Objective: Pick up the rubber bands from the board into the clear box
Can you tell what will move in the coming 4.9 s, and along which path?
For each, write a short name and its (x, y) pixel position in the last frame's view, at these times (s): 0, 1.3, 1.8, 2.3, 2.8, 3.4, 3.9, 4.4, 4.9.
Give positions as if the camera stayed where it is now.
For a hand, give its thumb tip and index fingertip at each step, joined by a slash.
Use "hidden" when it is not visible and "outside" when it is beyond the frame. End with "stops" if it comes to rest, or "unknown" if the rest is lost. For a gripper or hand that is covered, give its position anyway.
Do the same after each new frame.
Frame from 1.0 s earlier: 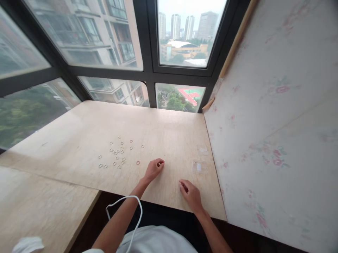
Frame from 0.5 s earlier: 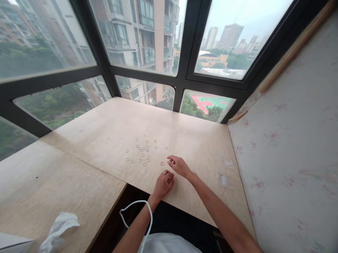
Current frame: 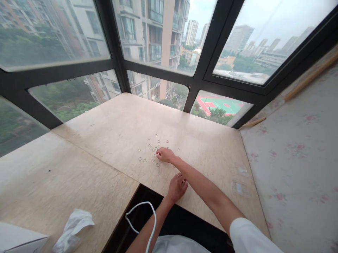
yellow-green rubber band: (157, 155) (247, 177) (248, 180) hidden hidden hidden hidden hidden hidden
yellow-green rubber band: (153, 160) (153, 160) (153, 160) hidden hidden (162, 159) (222, 168) (241, 177) hidden
left hand: (185, 182)/(187, 185) (188, 179)/(190, 179) (189, 178)/(189, 178) (162, 164)/(161, 163) (153, 159)/(153, 160) (163, 160)/(162, 162) (225, 168)/(221, 167) (241, 178)/(242, 178) (224, 172)/(222, 171)
right hand: (157, 156)/(157, 155) (245, 177)/(245, 180) (250, 181)/(246, 181) (218, 197)/(214, 195) (219, 197)/(214, 193) (219, 197)/(214, 194) (221, 197)/(216, 193) stops

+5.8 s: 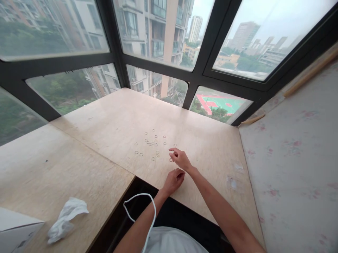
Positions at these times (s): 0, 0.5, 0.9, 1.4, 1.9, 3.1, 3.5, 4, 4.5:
olive rubber band: (150, 145) (150, 145) (151, 147) (168, 151) (236, 179) hidden hidden hidden hidden
left hand: (183, 175)/(186, 174) (181, 176)/(181, 180) (182, 175)/(183, 177) (183, 174)/(185, 173) (184, 172)/(185, 171) (168, 155)/(167, 155) (142, 139)/(143, 139) (146, 138)/(145, 140) (146, 140)/(145, 141)
right hand: (171, 153)/(168, 150) (149, 149)/(151, 147) (154, 150)/(153, 150) (170, 153)/(169, 151) (239, 180)/(238, 182) (209, 183)/(206, 181) (211, 180)/(209, 180) stops

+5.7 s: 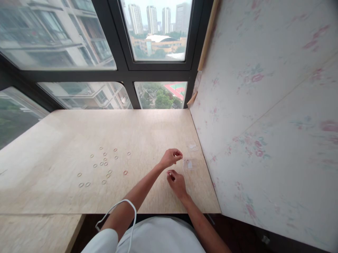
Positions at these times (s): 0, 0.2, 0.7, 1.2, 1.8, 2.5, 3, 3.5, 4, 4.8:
red rubber band: (125, 172) (125, 172) (125, 172) (125, 172) (125, 172) (128, 173) (138, 167) (177, 163) (194, 161) (193, 162)
left hand: (182, 157)/(182, 157) (186, 160)/(187, 160) (162, 161)/(165, 161) (140, 183)/(143, 182) (138, 188)/(142, 184) (138, 187)/(142, 184) (138, 186)/(142, 184) (139, 184)/(143, 182) (140, 183)/(143, 182) (137, 183)/(140, 181)
right hand: (169, 174)/(166, 174) (169, 174)/(167, 175) (169, 175)/(166, 174) (164, 176)/(164, 176) (125, 171)/(124, 171) (127, 173)/(127, 173) (135, 164)/(140, 165) (177, 160)/(180, 161) (194, 159)/(194, 158) (177, 176)/(180, 184)

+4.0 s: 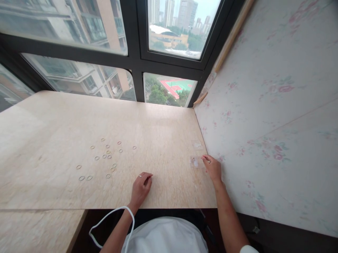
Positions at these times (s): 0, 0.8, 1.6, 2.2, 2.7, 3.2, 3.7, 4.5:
left hand: (150, 178)/(152, 177) (147, 177)/(150, 176) (102, 171)/(105, 169) (110, 163)/(112, 162) (106, 163)/(108, 160) (93, 162)/(94, 157) (118, 143)/(119, 146) (118, 145)/(119, 146)
right hand: (203, 157)/(202, 157) (187, 172)/(187, 180) (186, 171)/(188, 178) stops

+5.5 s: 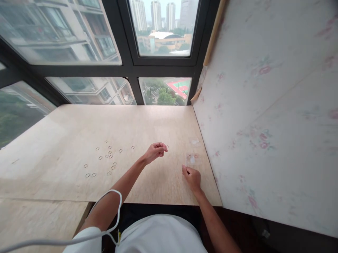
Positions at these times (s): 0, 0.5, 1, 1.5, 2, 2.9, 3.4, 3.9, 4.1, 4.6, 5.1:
thin red rubber band: (167, 148) (197, 154) (190, 156) hidden hidden hidden hidden hidden hidden hidden hidden
olive rubber band: (133, 148) (133, 148) (133, 148) (133, 148) (133, 148) (141, 150) (190, 156) (196, 155) hidden hidden hidden
left hand: (166, 149)/(165, 149) (196, 154)/(197, 155) (173, 153)/(174, 153) (147, 170)/(151, 168) (145, 175)/(150, 173) (144, 175)/(150, 173) (145, 172)/(150, 172) (146, 171)/(150, 171) (146, 172)/(150, 171) (130, 166)/(135, 164) (101, 158)/(103, 153)
right hand: (184, 166)/(185, 176) (185, 164)/(185, 174) (186, 164)/(185, 173) (177, 158)/(177, 167) (130, 150)/(132, 149) (140, 149)/(144, 151) (189, 154)/(192, 157) (197, 154)/(197, 156) (197, 156)/(197, 158) (175, 170)/(175, 170) (175, 168)/(178, 168)

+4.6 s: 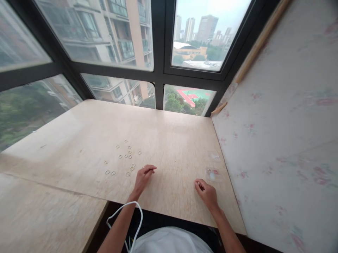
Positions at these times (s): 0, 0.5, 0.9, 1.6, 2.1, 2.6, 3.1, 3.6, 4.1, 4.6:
olive rubber band: (130, 157) (130, 157) (130, 158) (143, 157) (191, 160) (215, 168) hidden hidden hidden hidden
left hand: (152, 170)/(156, 169) (124, 157)/(125, 152) (130, 158)/(131, 160) (141, 157)/(141, 157) (191, 160)/(190, 162) (217, 168)/(218, 170) (205, 167)/(206, 168) (163, 171)/(165, 171) (159, 172)/(161, 173) (159, 172)/(161, 173)
right hand: (196, 183)/(195, 183) (196, 180)/(197, 181) (196, 180)/(197, 180) (197, 179)/(196, 180) (197, 179)/(196, 179) (198, 179)/(197, 181) (199, 179)/(196, 178) (172, 165)/(170, 166) (130, 152)/(131, 148) (131, 152)/(132, 148)

